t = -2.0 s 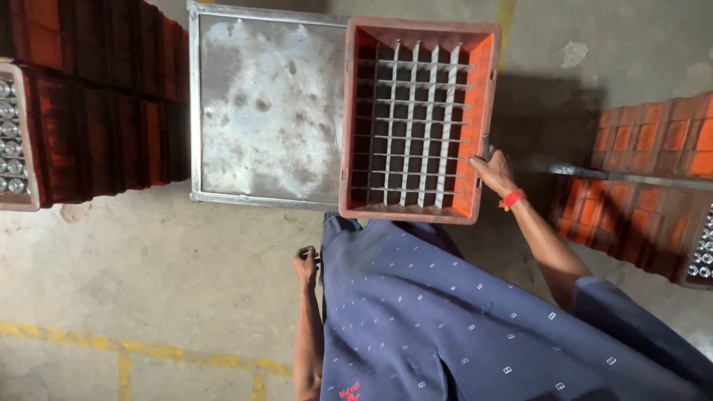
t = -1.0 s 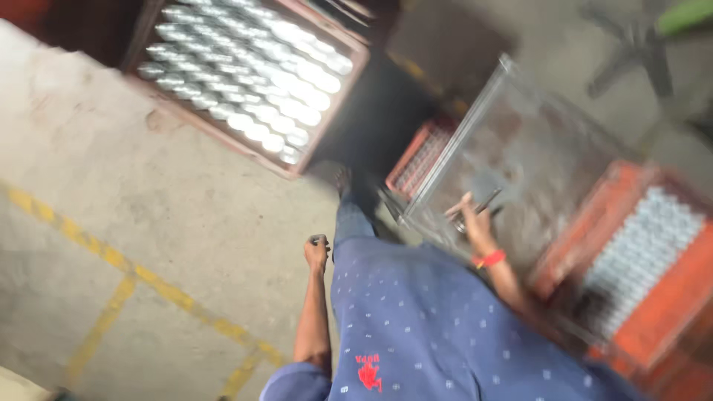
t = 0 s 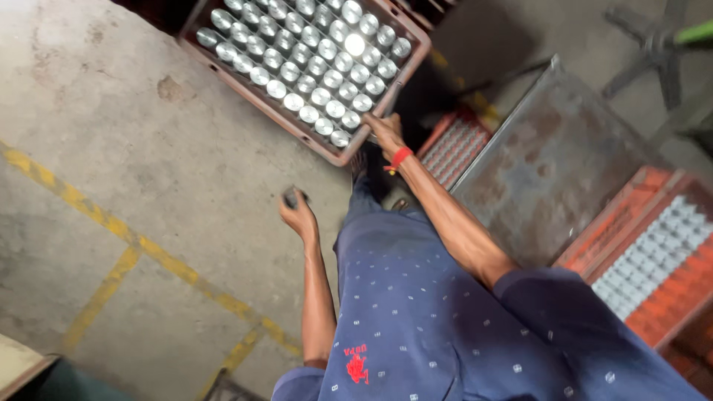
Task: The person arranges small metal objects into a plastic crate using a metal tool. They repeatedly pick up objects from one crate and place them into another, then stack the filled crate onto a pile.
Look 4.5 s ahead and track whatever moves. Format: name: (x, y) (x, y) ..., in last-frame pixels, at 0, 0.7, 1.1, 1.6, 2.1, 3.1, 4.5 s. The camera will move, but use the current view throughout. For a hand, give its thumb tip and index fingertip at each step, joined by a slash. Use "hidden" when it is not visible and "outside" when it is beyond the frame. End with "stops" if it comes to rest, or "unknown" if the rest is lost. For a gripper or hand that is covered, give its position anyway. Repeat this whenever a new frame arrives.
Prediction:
orange crate full of metal parts: (306, 61) (397, 187) (431, 211) (507, 198) (546, 186) (560, 185) (535, 166)
metal gauge tool with rod handle: (384, 123) (464, 253) (471, 295) (453, 297) (455, 260) (557, 290) (675, 271)
dark metal ring gauge: (292, 198) hidden hidden hidden hidden hidden (436, 200)
left hand: (294, 180)/(294, 181) (342, 131)/(327, 120) (404, 140)/(387, 125) (553, 139)/(536, 123) (623, 154)/(615, 120) (475, 189)/(461, 168) (460, 182)/(439, 180)
right hand: (353, 103)/(368, 111) (441, 249)/(452, 255) (452, 281)/(454, 280) (436, 270)/(433, 268) (466, 240)/(468, 238) (557, 268)/(545, 267) (662, 262)/(699, 245)

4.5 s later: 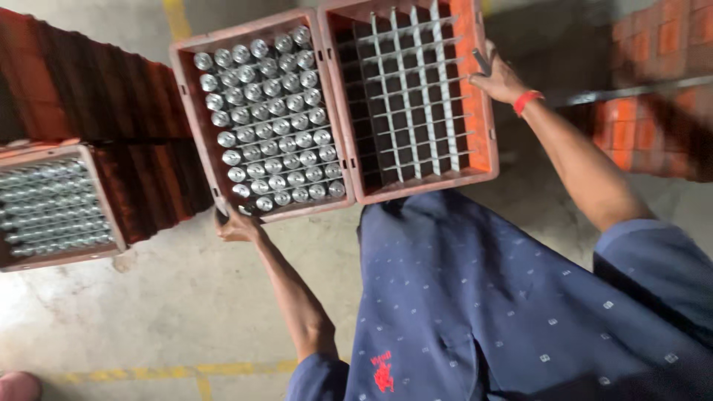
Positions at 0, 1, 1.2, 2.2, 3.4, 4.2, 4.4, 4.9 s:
metal gauge tool with rod handle: (482, 65) (486, 66) (486, 64) (508, 127) (459, 162) (469, 161) (484, 171) (438, 183)
dark metal ring gauge: (222, 215) (219, 206) (218, 206) (317, 187) (422, 197) (360, 194) (334, 204) (290, 201)
small shiny metal cylinder: (336, 189) (336, 189) (336, 189) (336, 189) (437, 185) (374, 185) stops
left hand: (218, 189)/(214, 198) (223, 179)/(208, 193) (221, 177)/(205, 190) (322, 189)/(318, 175) (437, 197)/(425, 184) (365, 201)/(369, 188) (345, 205)/(341, 194) (314, 196)/(296, 183)
right hand: (456, 72)/(479, 19) (456, 74)/(479, 24) (458, 73)/(475, 25) (519, 100)/(506, 113) (441, 152)/(436, 146) (459, 147)/(456, 141) (488, 150)/(475, 152) (430, 166)/(423, 175)

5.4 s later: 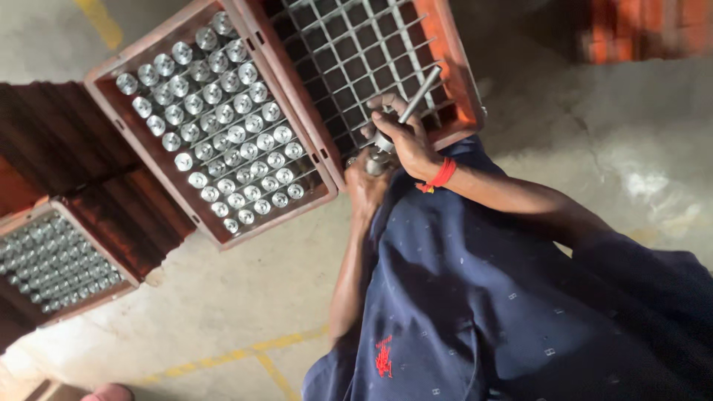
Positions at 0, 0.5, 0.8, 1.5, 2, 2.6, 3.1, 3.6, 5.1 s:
metal gauge tool with rod handle: (396, 128) (406, 113) (426, 98) (434, 119) (395, 117) (421, 96) (428, 108) (409, 116) (434, 105)
dark metal ring gauge: (374, 166) (340, 176) (315, 182) (259, 198) (378, 147) (312, 140) (258, 134) (304, 141) (239, 116)
small shiny metal cylinder: (294, 150) (294, 150) (294, 150) (290, 181) (383, 138) stops
small shiny metal cylinder: (283, 134) (283, 134) (283, 134) (283, 134) (283, 134) (283, 134) (280, 131) (339, 146) (405, 130)
left hand: (387, 170)/(380, 153) (391, 163)/(379, 150) (358, 165)/(360, 155) (285, 183)/(262, 173) (392, 147)/(380, 135) (385, 161)/(384, 142) (284, 134)/(268, 117) (328, 133)/(318, 133) (269, 114)/(249, 95)
right hand: (376, 120)/(373, 112) (388, 106)/(383, 100) (409, 88)/(405, 82) (414, 110)/(409, 105) (377, 105)/(372, 99) (406, 86)/(402, 80) (412, 98)/(411, 93) (392, 108)/(387, 103) (421, 99)/(417, 92)

